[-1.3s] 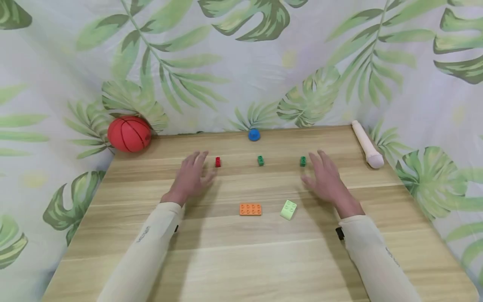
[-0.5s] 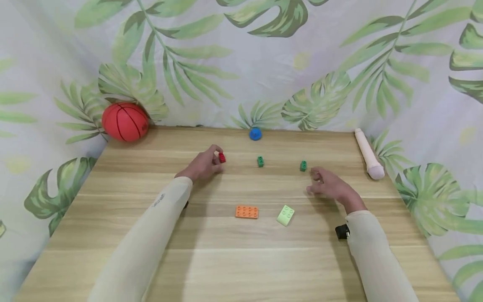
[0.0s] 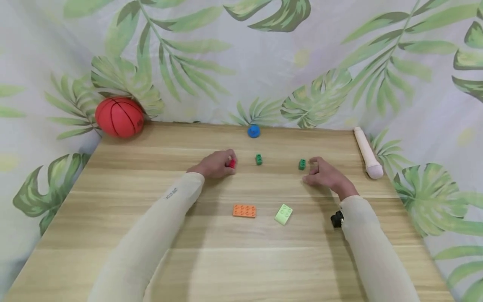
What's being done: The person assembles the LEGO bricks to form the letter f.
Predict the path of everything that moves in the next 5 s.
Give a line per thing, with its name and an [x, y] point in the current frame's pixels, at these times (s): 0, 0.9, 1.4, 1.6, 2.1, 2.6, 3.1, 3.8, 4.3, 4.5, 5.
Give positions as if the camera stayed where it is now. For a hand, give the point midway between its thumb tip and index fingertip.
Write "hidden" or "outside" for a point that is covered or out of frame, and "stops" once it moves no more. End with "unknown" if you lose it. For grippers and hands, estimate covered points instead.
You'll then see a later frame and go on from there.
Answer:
small dark green LEGO brick: [302, 164] [302, 166] [285, 165] [263, 164] [240, 163] [238, 166] stops
right hand: [297, 168] [289, 169] [272, 169] [252, 167] [229, 167] [229, 171] stops

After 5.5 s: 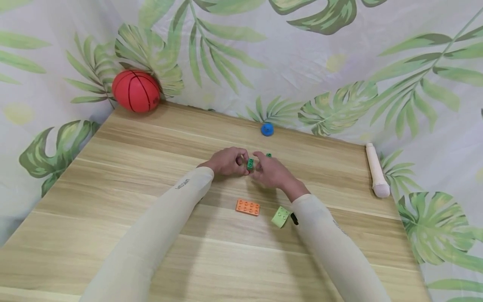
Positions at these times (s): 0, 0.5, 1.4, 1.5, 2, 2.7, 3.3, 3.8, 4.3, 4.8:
long orange LEGO brick: [248, 207] [248, 207] [247, 207] [247, 208] [249, 208] [247, 208] [252, 199] [255, 162] stops
right hand: [244, 163] [241, 191] [240, 209] [241, 209] [242, 209] [243, 210] [247, 200] [249, 163] stops

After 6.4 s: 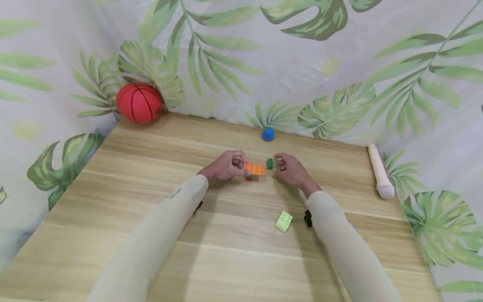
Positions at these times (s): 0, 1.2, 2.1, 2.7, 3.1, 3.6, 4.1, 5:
small dark green LEGO brick: [269, 164] [270, 168] [253, 166] stops
light green LEGO brick: [284, 221] [284, 221] [284, 221] [284, 221] [284, 221] [284, 221] [284, 221] [288, 208]
right hand: [265, 164] [261, 170] [242, 166] [242, 168] [242, 168] [245, 168] [274, 207] [275, 208]

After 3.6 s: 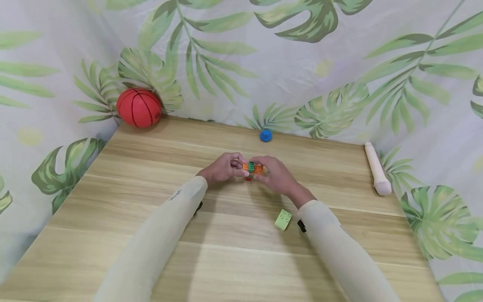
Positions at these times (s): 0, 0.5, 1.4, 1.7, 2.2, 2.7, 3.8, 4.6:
small red LEGO brick: [248, 179] [248, 178] [248, 179] [248, 179] [249, 179] [248, 179] [250, 182] [250, 192]
small dark green LEGO brick: [251, 166] [251, 167] [252, 166] [251, 166] [252, 167] [252, 170] [254, 170] [256, 176]
long orange LEGO brick: [254, 169] [254, 169] [255, 170] [255, 170] [255, 170] [255, 172] [257, 172] [258, 181]
light green LEGO brick: [283, 220] [283, 220] [287, 207] [285, 192] [267, 162] [257, 164] [258, 163] [261, 173]
left hand: [239, 169] [239, 169] [239, 169] [238, 169] [238, 170] [238, 170] [240, 170] [242, 180]
right hand: [244, 168] [272, 206] [274, 207] [272, 191] [254, 162] [244, 163] [253, 171] [254, 185]

